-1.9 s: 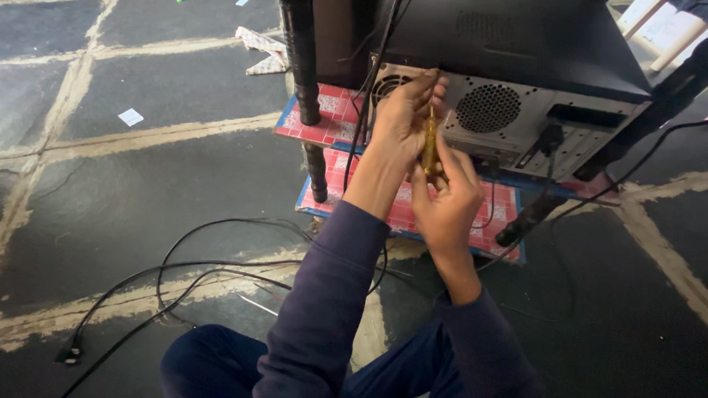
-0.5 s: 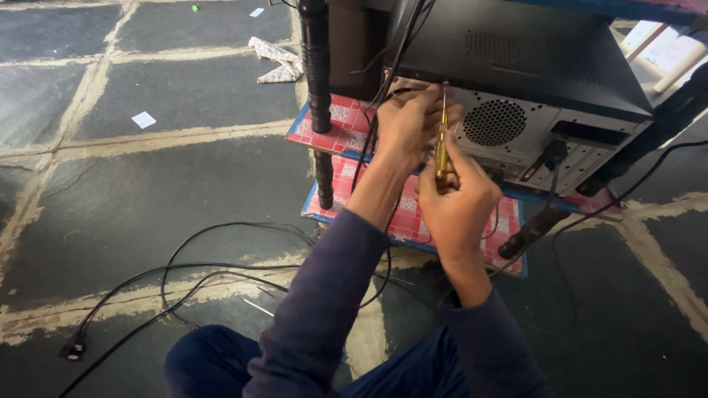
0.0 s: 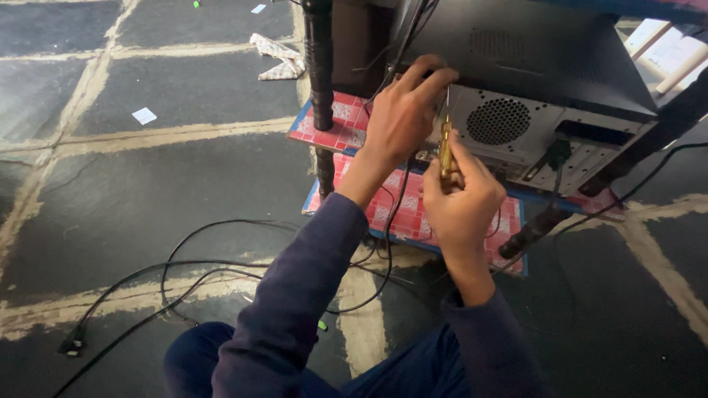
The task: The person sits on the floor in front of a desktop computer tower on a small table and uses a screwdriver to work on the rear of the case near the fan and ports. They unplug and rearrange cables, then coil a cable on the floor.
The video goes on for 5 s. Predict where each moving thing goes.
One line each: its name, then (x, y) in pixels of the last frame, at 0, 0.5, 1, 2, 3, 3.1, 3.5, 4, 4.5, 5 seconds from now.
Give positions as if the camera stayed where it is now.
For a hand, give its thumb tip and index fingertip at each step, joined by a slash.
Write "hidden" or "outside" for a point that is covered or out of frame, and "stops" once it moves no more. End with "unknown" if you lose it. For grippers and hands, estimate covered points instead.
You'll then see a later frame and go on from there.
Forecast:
yellow-handled screwdriver: (446, 139) (451, 138) (458, 134) (453, 124) (456, 111) (462, 114) (463, 113) (462, 109) (448, 114) (450, 122)
left hand: (434, 92)/(454, 71) (435, 92)/(450, 74) (436, 97)/(449, 72) (428, 86)/(443, 67) (419, 88)/(421, 60) (415, 86)/(417, 56) (414, 88)/(411, 44) (435, 90)/(434, 75) (440, 85)/(447, 72) (440, 84)/(444, 72)
right hand: (436, 160)/(454, 128) (439, 160)/(456, 127) (450, 151)/(464, 121) (447, 143)/(460, 119) (470, 109)/(466, 110) (460, 118)/(468, 117) (455, 113)/(468, 120) (470, 102)/(475, 126) (434, 103)/(453, 126) (439, 128)/(454, 122)

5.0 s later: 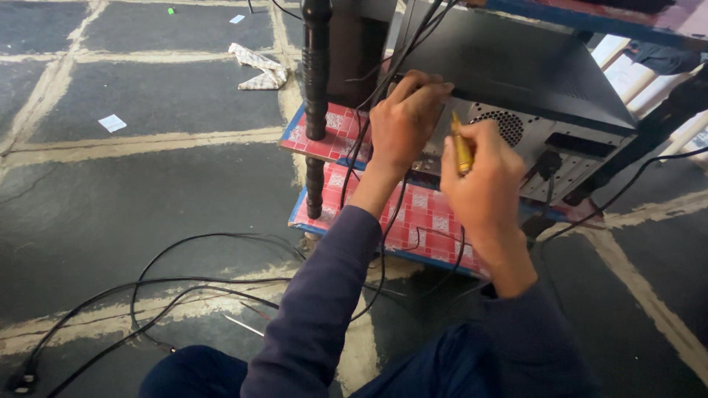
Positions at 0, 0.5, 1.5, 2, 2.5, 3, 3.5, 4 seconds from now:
yellow-handled screwdriver: (458, 134) (463, 131) (463, 136) (470, 135) (475, 164) (424, 255) (425, 202) (440, 179)
left hand: (443, 97)/(448, 86) (440, 97)/(447, 83) (425, 96)/(423, 61) (418, 107)/(429, 46) (409, 124)/(423, 102) (420, 252)/(434, 266) (425, 221)/(429, 216) (436, 197)/(448, 189)
right hand: (446, 140)/(463, 134) (455, 127)/(470, 135) (454, 132)/(466, 138) (457, 131)/(479, 131) (468, 166)/(484, 157) (423, 276)/(430, 252) (507, 150)/(499, 155) (465, 76)/(446, 60)

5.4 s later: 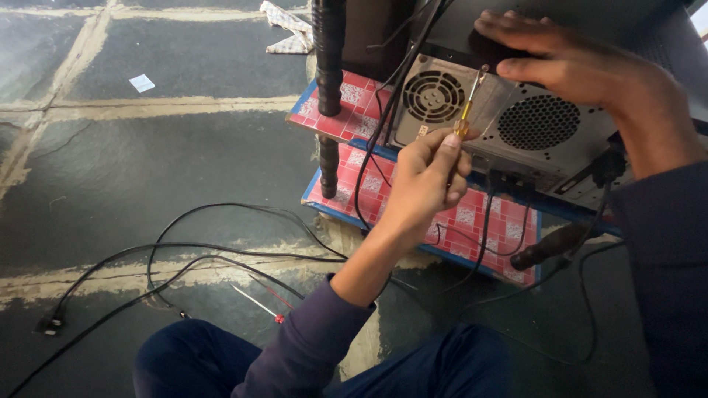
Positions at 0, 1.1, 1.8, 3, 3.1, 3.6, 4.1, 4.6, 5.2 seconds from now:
yellow-handled screwdriver: (464, 119) (460, 117) (459, 112) (465, 104) (466, 103) (467, 97) (462, 95) (467, 96) (475, 98)
left hand: (455, 137)/(479, 133) (446, 123)/(471, 128) (444, 126)/(466, 128) (464, 113)/(458, 123) (461, 122)/(458, 123) (460, 116)/(454, 95) (453, 107)/(471, 121) (467, 117)/(453, 123) (477, 110)/(465, 118)
right hand: (500, 69)/(487, 26) (502, 70)/(488, 30) (499, 69)/(486, 29) (505, 57)/(480, 27) (510, 56)/(482, 25) (510, 53)/(487, 28) stops

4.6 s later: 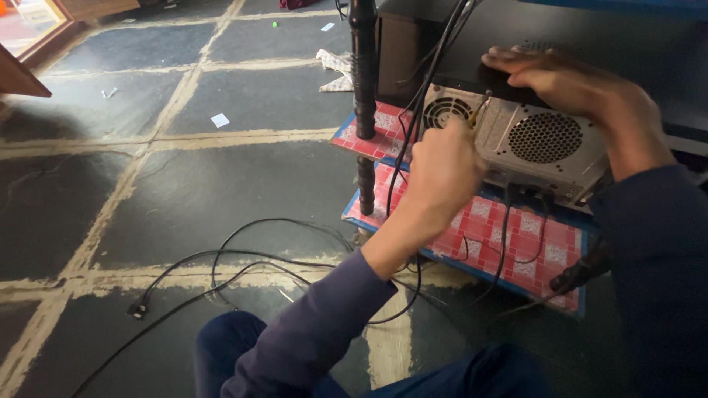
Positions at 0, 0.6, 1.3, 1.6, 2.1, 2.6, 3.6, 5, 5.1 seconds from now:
yellow-handled screwdriver: (471, 119) (475, 120) (470, 115) (476, 114) (478, 117) (480, 124) (468, 124) (471, 153) (466, 165)
left hand: (471, 137)/(461, 143) (477, 130)/(469, 138) (472, 145)/(475, 109) (476, 127)/(477, 104) (463, 141)/(475, 109) (469, 118)/(451, 101) (460, 129)/(460, 138) (460, 164)/(459, 171) (456, 175)/(454, 181)
right hand: (511, 80)/(490, 58) (512, 80)/(490, 60) (511, 80)/(490, 58) (513, 81)/(489, 61) (510, 80)/(489, 61) (505, 82)/(489, 61) (513, 78)/(491, 64) (413, 175)/(424, 146) (404, 151)/(423, 114)

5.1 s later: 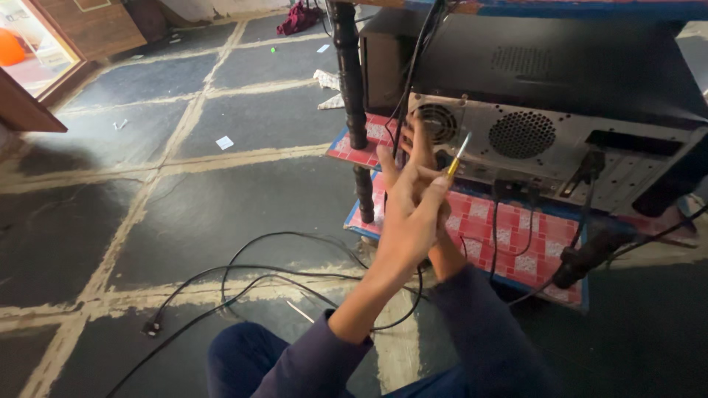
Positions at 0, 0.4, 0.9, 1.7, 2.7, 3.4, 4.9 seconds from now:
yellow-handled screwdriver: (454, 167) (464, 190) (457, 175) (456, 131) (454, 128) (455, 125) (452, 122)
bundle of black cables: (402, 113) (412, 140) (529, 136) (544, 129) stops
left hand: (444, 178)/(444, 183) (452, 202)/(451, 207) (449, 184)/(448, 189) (449, 135)/(449, 147) (448, 134)/(442, 139) (457, 131)/(446, 123) (443, 124)/(441, 113)
right hand: (396, 159)/(412, 123) (391, 169)/(395, 165) (534, 149)/(548, 123) (542, 139)/(549, 100) stops

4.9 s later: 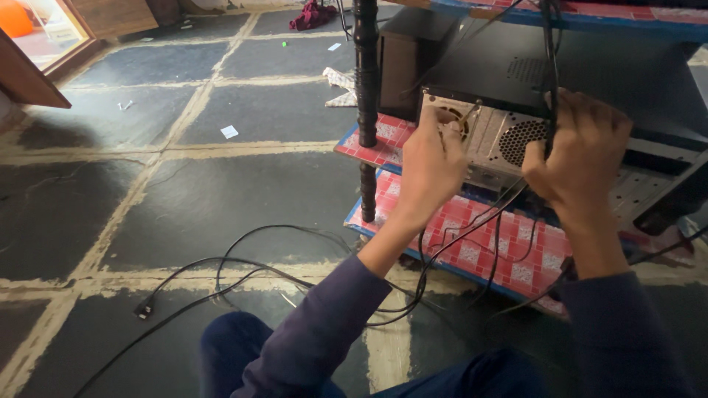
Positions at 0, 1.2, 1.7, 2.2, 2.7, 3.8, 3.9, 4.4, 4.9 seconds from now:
left hand: (452, 122)/(450, 112) (464, 129)/(452, 121) (461, 132)/(463, 121) (456, 126)/(450, 126) (453, 121)/(452, 119) (474, 115)/(457, 116) (474, 117)/(456, 121) (472, 126)/(457, 127) (477, 132)/(456, 132)

